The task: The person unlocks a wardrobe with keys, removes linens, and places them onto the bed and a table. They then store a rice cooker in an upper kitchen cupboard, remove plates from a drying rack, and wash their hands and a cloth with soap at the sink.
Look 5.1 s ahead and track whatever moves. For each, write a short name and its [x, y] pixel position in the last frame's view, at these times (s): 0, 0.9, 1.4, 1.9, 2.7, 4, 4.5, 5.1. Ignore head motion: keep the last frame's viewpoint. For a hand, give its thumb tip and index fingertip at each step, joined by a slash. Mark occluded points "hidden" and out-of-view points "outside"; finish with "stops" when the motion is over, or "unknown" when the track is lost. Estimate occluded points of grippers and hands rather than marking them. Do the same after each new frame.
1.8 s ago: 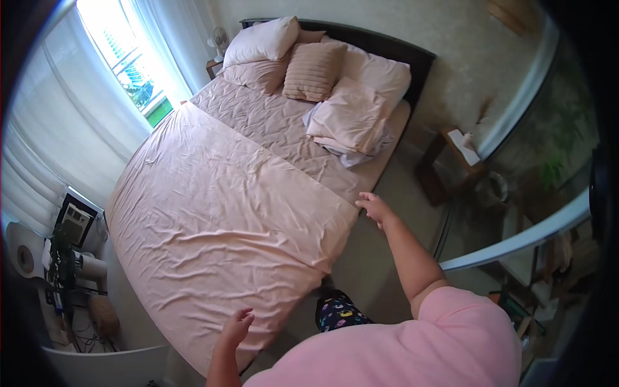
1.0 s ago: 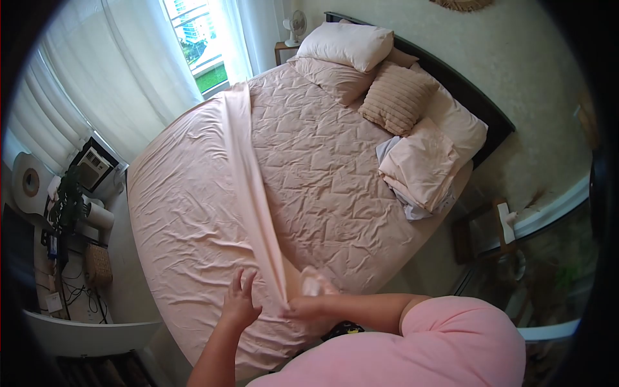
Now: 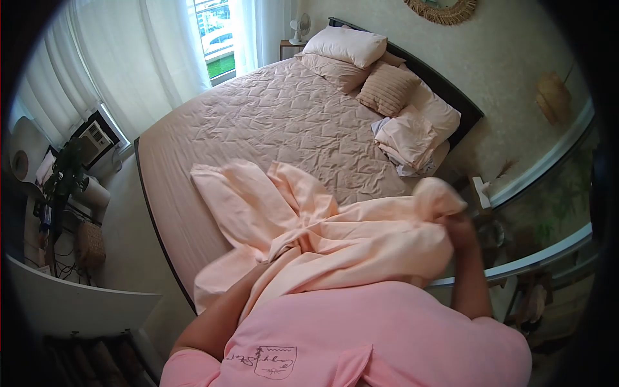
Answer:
peach flat bed sheet: [309, 237] [303, 234] [333, 196] stops
folded pink sheet: [408, 138] [408, 138] [408, 138] [408, 138] [410, 139] [411, 162] [408, 197] [436, 226]
pale lavender fitted sheet: [406, 169] [406, 169] [406, 169] [406, 169] [406, 169] [406, 169] [396, 152] [396, 145]
left hand: [285, 251]/[287, 257] [313, 222]/[301, 196] [558, 157]/[560, 155] [518, 98]/[522, 97] [492, 73]/[491, 69] [434, 129]/[428, 121] [448, 150]/[441, 148] [475, 201]/[470, 202]
right hand: [438, 219]/[434, 204] [356, 234]/[341, 213] [439, 236]/[433, 237] [456, 185]/[451, 189] [441, 126]/[439, 128] [464, 135]/[456, 138] [429, 136]/[429, 140] [413, 127]/[410, 135]

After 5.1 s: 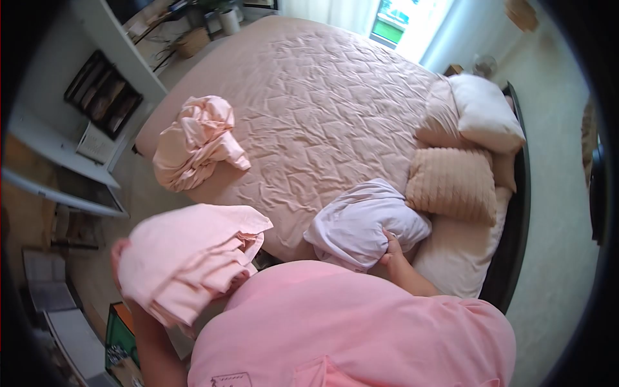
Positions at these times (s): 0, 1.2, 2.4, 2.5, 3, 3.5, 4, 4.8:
peach flat bed sheet: [196, 143] [196, 143] [42, 269] [47, 268] [81, 344] hidden hidden hidden
folded pink sheet: [189, 259] [193, 140] [61, 305] [67, 332] hidden [126, 347] [122, 371] [122, 371]
pale lavender fitted sheet: [366, 224] [284, 205] [161, 189] [141, 188] [95, 276] [84, 295] [87, 318] [94, 335]
left hand: [124, 247]/[125, 238] [170, 156]/[181, 161] [57, 344]/[55, 336] unknown
right hand: [381, 227]/[369, 229] [265, 209]/[269, 219] [133, 199]/[144, 197] [117, 211]/[127, 207] [68, 279]/[76, 279] [58, 292]/[65, 295] [55, 299]/[62, 309] [62, 318]/[68, 326]

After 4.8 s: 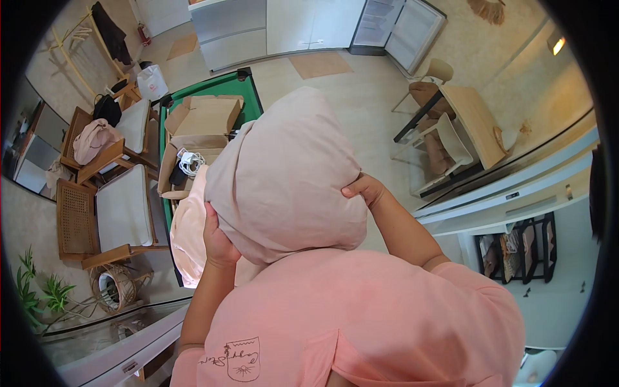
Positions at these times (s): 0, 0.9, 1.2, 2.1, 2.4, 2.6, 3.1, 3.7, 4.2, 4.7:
pale lavender fitted sheet: [285, 179] [242, 176] [252, 170] hidden hidden hidden hidden hidden hidden hidden
left hand: [207, 203]/[229, 186] [219, 227]/[223, 232] [222, 226]/[214, 231] [342, 38]/[348, 37] [351, 21]/[355, 21] [347, 7]/[351, 7] outside outside outside outside
right hand: [345, 195]/[324, 167] [311, 199]/[304, 187] [376, 171]/[370, 167] [377, 53]/[373, 56] [394, 59]/[393, 61] [388, 34]/[387, 36] outside outside outside outside

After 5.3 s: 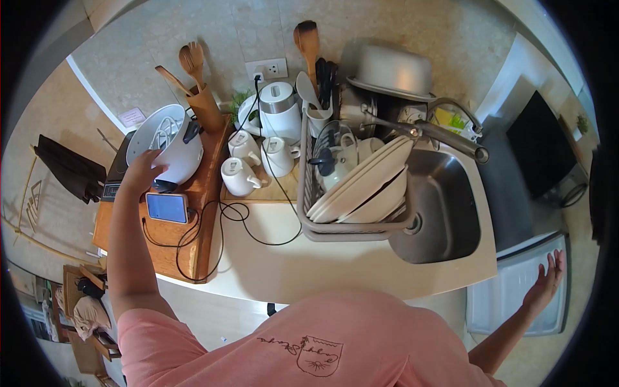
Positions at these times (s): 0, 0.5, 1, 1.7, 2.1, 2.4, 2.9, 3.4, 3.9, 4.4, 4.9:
white rice cooker: [166, 147] [167, 140] [139, 148] [297, 282] [298, 284] [276, 280] stops
silver inner pot: [393, 72] [393, 72] [393, 72] [393, 72] [396, 73] [407, 63] [448, 51] [388, 152] [254, 272] [251, 291] [259, 280]
white power cord: [163, 134] [163, 124] [141, 128] [337, 291] [336, 294] [338, 307] [315, 281] [304, 282] [180, 342] [141, 330] [264, 270]
left hand: [163, 173]/[161, 150] [160, 161]/[157, 143] [130, 193]/[123, 162] [360, 333]/[353, 318] [375, 315]/[368, 302] [318, 307]/[308, 286] [312, 271]/[305, 249] [289, 279]/[290, 255] [152, 314]/[141, 312] [115, 303]/[103, 278] [240, 271]/[229, 241]
right hand: [556, 266]/[562, 252] [537, 264]/[541, 253] [524, 236]/[525, 228] [448, 107]/[438, 91] [435, 107]/[432, 98] [446, 96]/[446, 89] [503, 110]/[507, 100] [513, 260]/[522, 216] [358, 274]/[335, 254] [314, 280]/[295, 271] [303, 263]/[292, 261]

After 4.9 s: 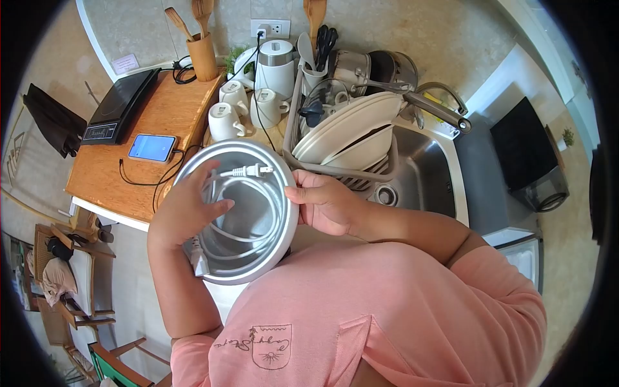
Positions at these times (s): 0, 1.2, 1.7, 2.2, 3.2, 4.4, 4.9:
white rice cooker: [237, 218] [228, 214] [229, 215] [229, 217] [231, 219] [227, 215] [235, 230]
silver inner pot: [237, 211] [227, 208] [227, 208] [227, 208] [230, 208] [228, 200] [224, 202]
white power cord: [240, 213] [236, 218] [236, 218] [236, 218] [238, 207] [239, 197] hidden
glass lid with black handle: [322, 106] [320, 115] [325, 46] [225, 210] [229, 206] [227, 200] [226, 206]
left hand: [219, 197]/[212, 165] [186, 264]/[167, 241] [191, 266]/[166, 240] [193, 266]/[171, 248] [209, 273]/[197, 242] [200, 268]/[184, 240] unknown
right hand: [289, 186]/[276, 188] [302, 121]/[312, 107] [298, 54]/[303, 32] [216, 219]/[234, 198] [285, 193]/[272, 187] [300, 216]/[302, 192] unknown

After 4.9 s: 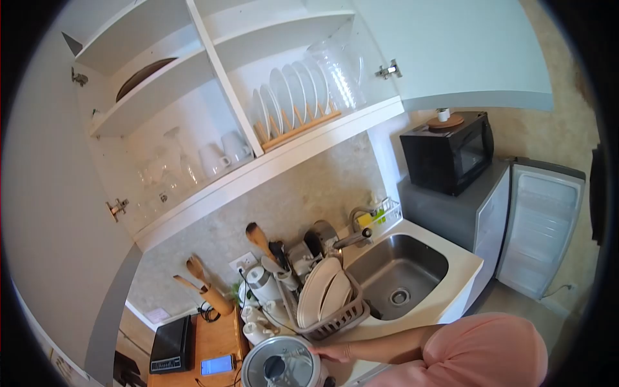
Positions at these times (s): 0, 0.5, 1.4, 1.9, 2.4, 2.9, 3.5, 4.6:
white rice cooker: [282, 369] [280, 361] outside outside outside outside outside [263, 6]
silver inner pot: [272, 361] [259, 350] hidden hidden hidden hidden hidden hidden
glass lid with black handle: [270, 359] [257, 348] hidden hidden hidden hidden hidden hidden

